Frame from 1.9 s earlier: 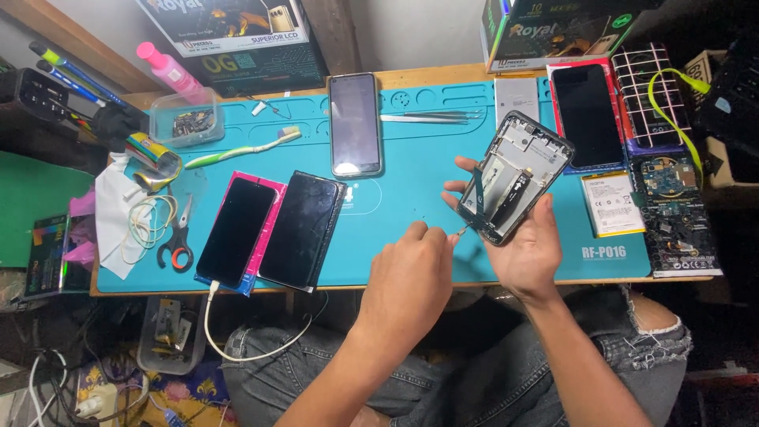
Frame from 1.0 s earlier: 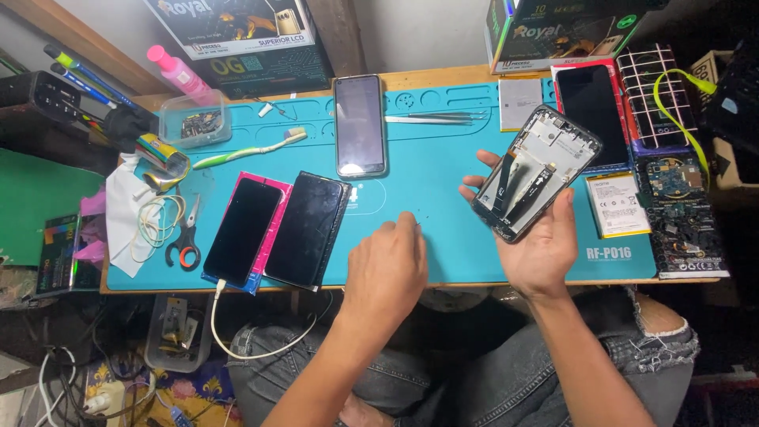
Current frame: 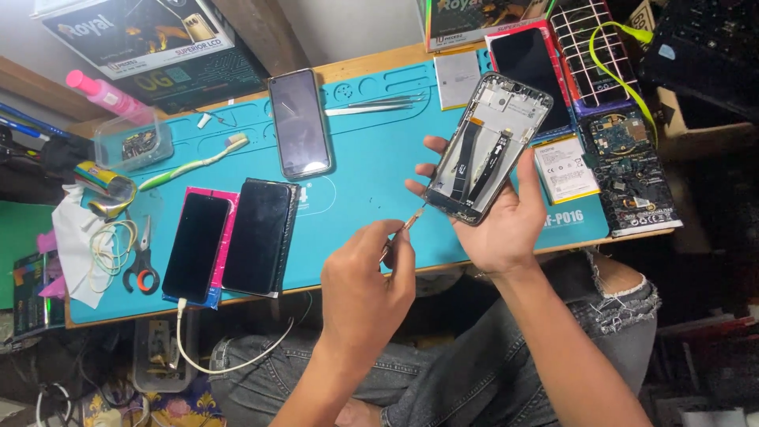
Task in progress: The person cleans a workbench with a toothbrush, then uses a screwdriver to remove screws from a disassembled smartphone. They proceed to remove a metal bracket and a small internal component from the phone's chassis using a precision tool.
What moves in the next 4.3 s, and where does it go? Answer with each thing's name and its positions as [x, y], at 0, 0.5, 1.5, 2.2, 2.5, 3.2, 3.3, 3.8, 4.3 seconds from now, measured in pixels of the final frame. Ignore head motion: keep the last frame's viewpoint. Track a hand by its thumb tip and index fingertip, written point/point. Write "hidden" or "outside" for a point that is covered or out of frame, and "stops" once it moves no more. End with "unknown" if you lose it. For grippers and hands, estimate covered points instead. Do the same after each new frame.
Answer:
disassembled smartphone chassis: [490, 148] [492, 151] [484, 162] [483, 161] [479, 159] [474, 155] [473, 156] [483, 154] [488, 154]
metal precision screwdriver: [401, 232] [405, 228] [402, 234] [402, 233] [408, 224] [377, 232] [384, 227] [393, 243] [396, 243]
left hand: [399, 236]/[404, 230] [403, 234]/[410, 225] [417, 241]/[397, 232] [407, 240]/[399, 228] [410, 232]/[393, 250] [390, 234]/[381, 206] [382, 237]/[385, 218] [401, 240]/[403, 236] [404, 238]/[404, 238]
right hand: [530, 149]/[457, 129] [529, 159]/[455, 132] [520, 169]/[442, 145] [517, 170]/[443, 142] [515, 168]/[438, 145] [511, 159]/[439, 140] [510, 158]/[437, 139] [525, 155]/[448, 136] [529, 159]/[451, 136]

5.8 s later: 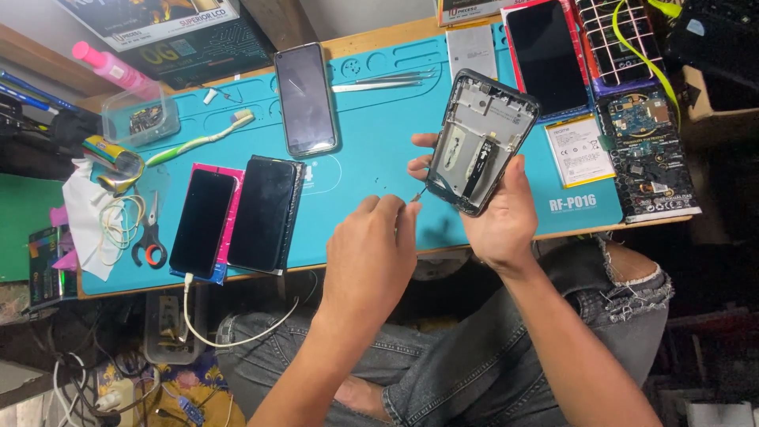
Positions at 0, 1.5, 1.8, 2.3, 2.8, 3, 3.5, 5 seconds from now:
disassembled smartphone chassis: [482, 142] [530, 121] [531, 120] [530, 122] [532, 120] [534, 120] [532, 122] [525, 125]
metal precision screwdriver: [414, 200] [366, 198] [364, 201] [369, 195] [361, 200] [365, 197] [363, 194] [310, 261]
small black phone bracket: [453, 199] [481, 183] stops
left hand: [413, 207]/[396, 235] [392, 191]/[376, 177] [384, 188]/[379, 187] [379, 190]/[371, 194] [377, 194]/[372, 186] [365, 198]/[375, 185] [382, 188]/[382, 179] [370, 218]/[382, 182]
right hand: [517, 157]/[443, 122] [580, 129]/[500, 95] [583, 129]/[502, 93] [587, 129]/[501, 95] [594, 129]/[499, 100] [599, 130]/[502, 100] [598, 130]/[497, 101] [591, 131]/[494, 101]

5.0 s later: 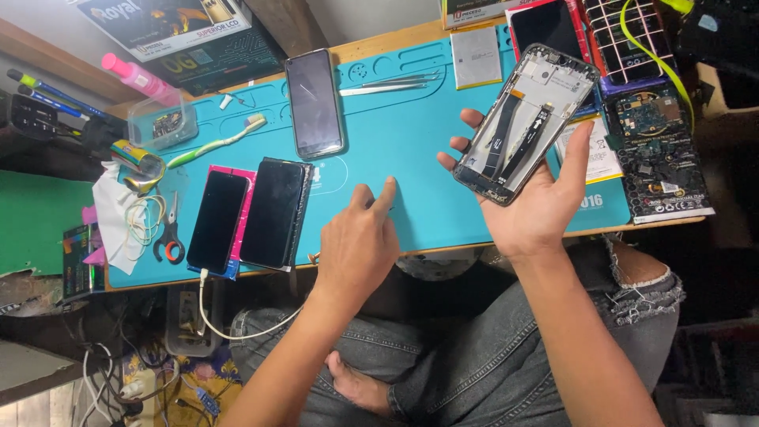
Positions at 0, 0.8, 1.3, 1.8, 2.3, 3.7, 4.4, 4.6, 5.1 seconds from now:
disassembled smartphone chassis: [525, 125] [525, 114] [528, 113] [526, 132] [515, 118] [449, 127] [433, 133] [426, 141] [414, 148]
metal precision screwdriver: [318, 257] [341, 65] [335, 111] [297, 264] [286, 120] [359, 203] stops
left hand: [376, 217]/[389, 181] [346, 72]/[335, 86] [346, 103]/[355, 109] [366, 215]/[366, 188] [332, 81]/[334, 89] [429, 192]/[441, 186] [438, 201]/[443, 183] [437, 198]/[440, 188] [433, 197]/[436, 193]
right hand: [590, 129]/[496, 101] [589, 113]/[496, 95] [596, 115]/[502, 92] [593, 130]/[496, 107] [576, 113]/[487, 98] [483, 119]/[421, 115] [473, 121]/[403, 129] [466, 126]/[398, 136] [449, 129]/[383, 139]

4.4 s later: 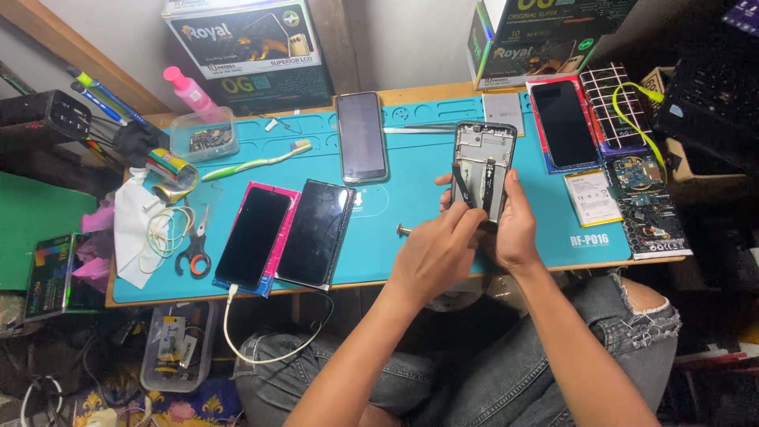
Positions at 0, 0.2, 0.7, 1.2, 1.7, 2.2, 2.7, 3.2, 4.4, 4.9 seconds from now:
disassembled smartphone chassis: [482, 172] [475, 178] [467, 183] [466, 181] [502, 169] [534, 180] [547, 178] stops
metal precision screwdriver: [406, 231] [404, 232] [403, 232] [402, 232] [419, 242] [437, 211] [434, 197] [458, 204] stops
small black phone bracket: hidden hidden hidden hidden [435, 202] [437, 188] stops
left hand: [471, 233]/[480, 217] [472, 230]/[476, 221] [468, 229]/[473, 226] [469, 228]/[471, 230] [427, 201]/[435, 186] [437, 204]/[448, 194] [429, 200]/[445, 178] [454, 208]/[461, 203] stops
right hand: [520, 165]/[452, 167] [515, 168]/[446, 173] [504, 169]/[435, 174] [501, 170]/[441, 174] [539, 164]/[480, 153] [575, 171]/[514, 157] [584, 173]/[525, 154] stops

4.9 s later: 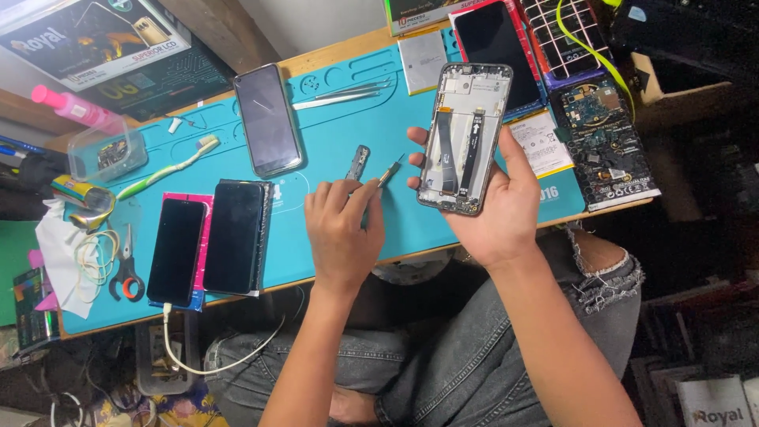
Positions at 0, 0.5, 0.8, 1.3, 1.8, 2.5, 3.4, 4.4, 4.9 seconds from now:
disassembled smartphone chassis: [465, 139] [459, 138] [450, 142] [448, 142] [410, 163] [443, 155] [444, 160] [388, 170] [429, 172]
metal precision screwdriver: [382, 181] [377, 187] [375, 192] [378, 195] [375, 205] stops
left hand: [373, 189]/[378, 184] [375, 188]/[371, 178] [373, 188]/[365, 176] [383, 191]/[372, 188] [375, 196]/[352, 155] [434, 251]/[440, 248] [437, 239]/[443, 224] [320, 220]/[319, 205] [402, 251]/[397, 236]
right hand: [501, 127]/[440, 112] [496, 128]/[431, 111] [485, 131]/[421, 115] [484, 132]/[420, 117] [441, 159]/[390, 150] [484, 146]/[413, 135] [489, 156]/[415, 138] [475, 165]/[383, 155] [420, 199]/[413, 121]

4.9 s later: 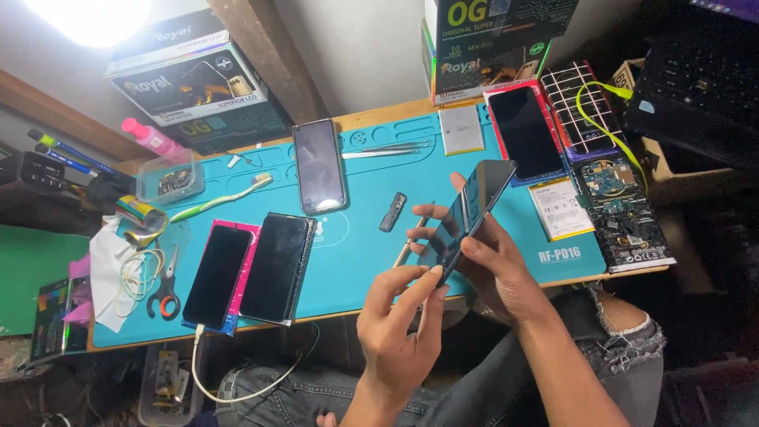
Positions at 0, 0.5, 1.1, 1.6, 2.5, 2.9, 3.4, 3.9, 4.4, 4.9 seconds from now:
disassembled smartphone chassis: [470, 217] [456, 235] [433, 253] [430, 253] [443, 310] [462, 255] [478, 236] [478, 235] [491, 234] [496, 231]
left hand: [439, 286]/[437, 271] [434, 284]/[431, 259] [430, 248]/[414, 188] [421, 246]/[407, 189] [379, 263]/[394, 263] [297, 295]/[307, 278] [258, 294]/[254, 282] [294, 267]/[291, 269] [388, 172]/[385, 165] [386, 152]/[395, 153]
right hand: [464, 239]/[454, 174] [463, 258]/[434, 192] [433, 276]/[416, 212] [428, 274]/[404, 218] [438, 253]/[388, 301] [470, 221]/[436, 193] [508, 208]/[474, 172] [512, 206]/[474, 171] [523, 194]/[474, 164] [524, 189]/[470, 159]

